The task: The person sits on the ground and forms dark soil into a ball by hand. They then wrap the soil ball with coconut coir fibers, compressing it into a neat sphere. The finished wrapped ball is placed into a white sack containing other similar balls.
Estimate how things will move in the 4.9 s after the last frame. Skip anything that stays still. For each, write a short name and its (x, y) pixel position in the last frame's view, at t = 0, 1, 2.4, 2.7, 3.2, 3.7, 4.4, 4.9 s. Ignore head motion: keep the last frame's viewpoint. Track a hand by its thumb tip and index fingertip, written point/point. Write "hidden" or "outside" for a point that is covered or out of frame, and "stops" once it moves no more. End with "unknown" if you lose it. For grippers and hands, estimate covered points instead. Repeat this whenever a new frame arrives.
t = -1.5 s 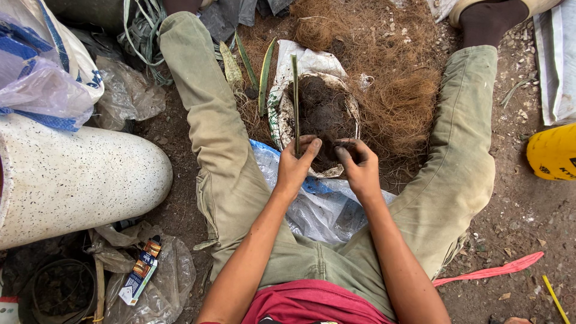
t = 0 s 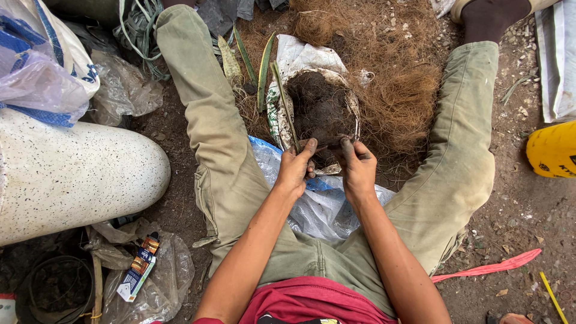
green leaf cutting with soil ball: (289, 115) (301, 111) (326, 118) (312, 113) (316, 108) (345, 105) (379, 124) (385, 113)
left hand: (314, 140)/(315, 148) (321, 144)/(324, 140) (333, 153)/(330, 152) (311, 136)/(323, 137) (324, 148)/(327, 128) (327, 150)/(325, 136) (312, 137)/(318, 136) (312, 138)/(319, 138)
right hand: (348, 141)/(343, 140) (351, 144)/(337, 145) (342, 149)/(341, 149) (351, 142)/(348, 141) (332, 149)/(343, 137) (340, 149)/(344, 136) (361, 140)/(353, 143) (377, 136)/(365, 162)

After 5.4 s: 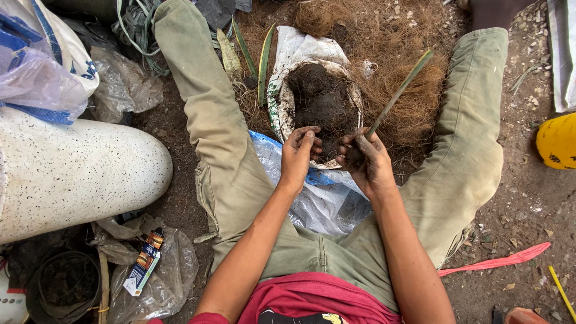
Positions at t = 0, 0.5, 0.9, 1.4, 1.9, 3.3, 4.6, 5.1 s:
green leaf cutting with soil ball: (385, 111) (382, 112) (378, 105) (375, 104) (372, 108) (375, 107) (361, 107) (305, 106)
right hand: (361, 137)/(358, 136) (356, 137)/(352, 143) (351, 136)/(351, 142) (351, 135)/(348, 148) (373, 129)/(360, 156) (363, 131)/(358, 148) (383, 138)/(336, 132) (365, 137)/(334, 136)

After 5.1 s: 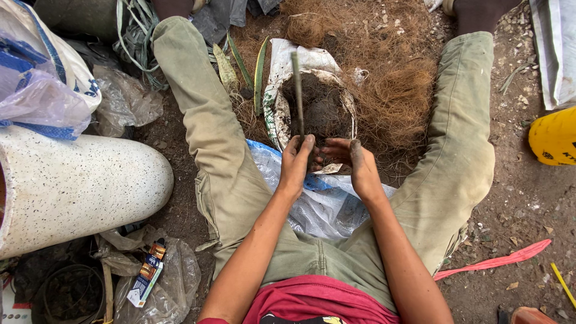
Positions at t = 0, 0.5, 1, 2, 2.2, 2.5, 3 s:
green leaf cutting with soil ball: (301, 112) (272, 114) (269, 111) (262, 119) (266, 111) (281, 110) (312, 110)
left hand: (310, 136)/(313, 143) (294, 131)/(296, 152) (290, 130)/(294, 154) (283, 130)/(296, 138) (287, 130)/(300, 138) (297, 133)/(306, 138) (323, 144)/(321, 141)
right hand: (359, 141)/(330, 141) (346, 137)/(345, 131) (341, 141)/(348, 134) (324, 159)/(339, 151) (328, 158)/(339, 148) (334, 156)/(337, 155) (344, 144)/(343, 143)

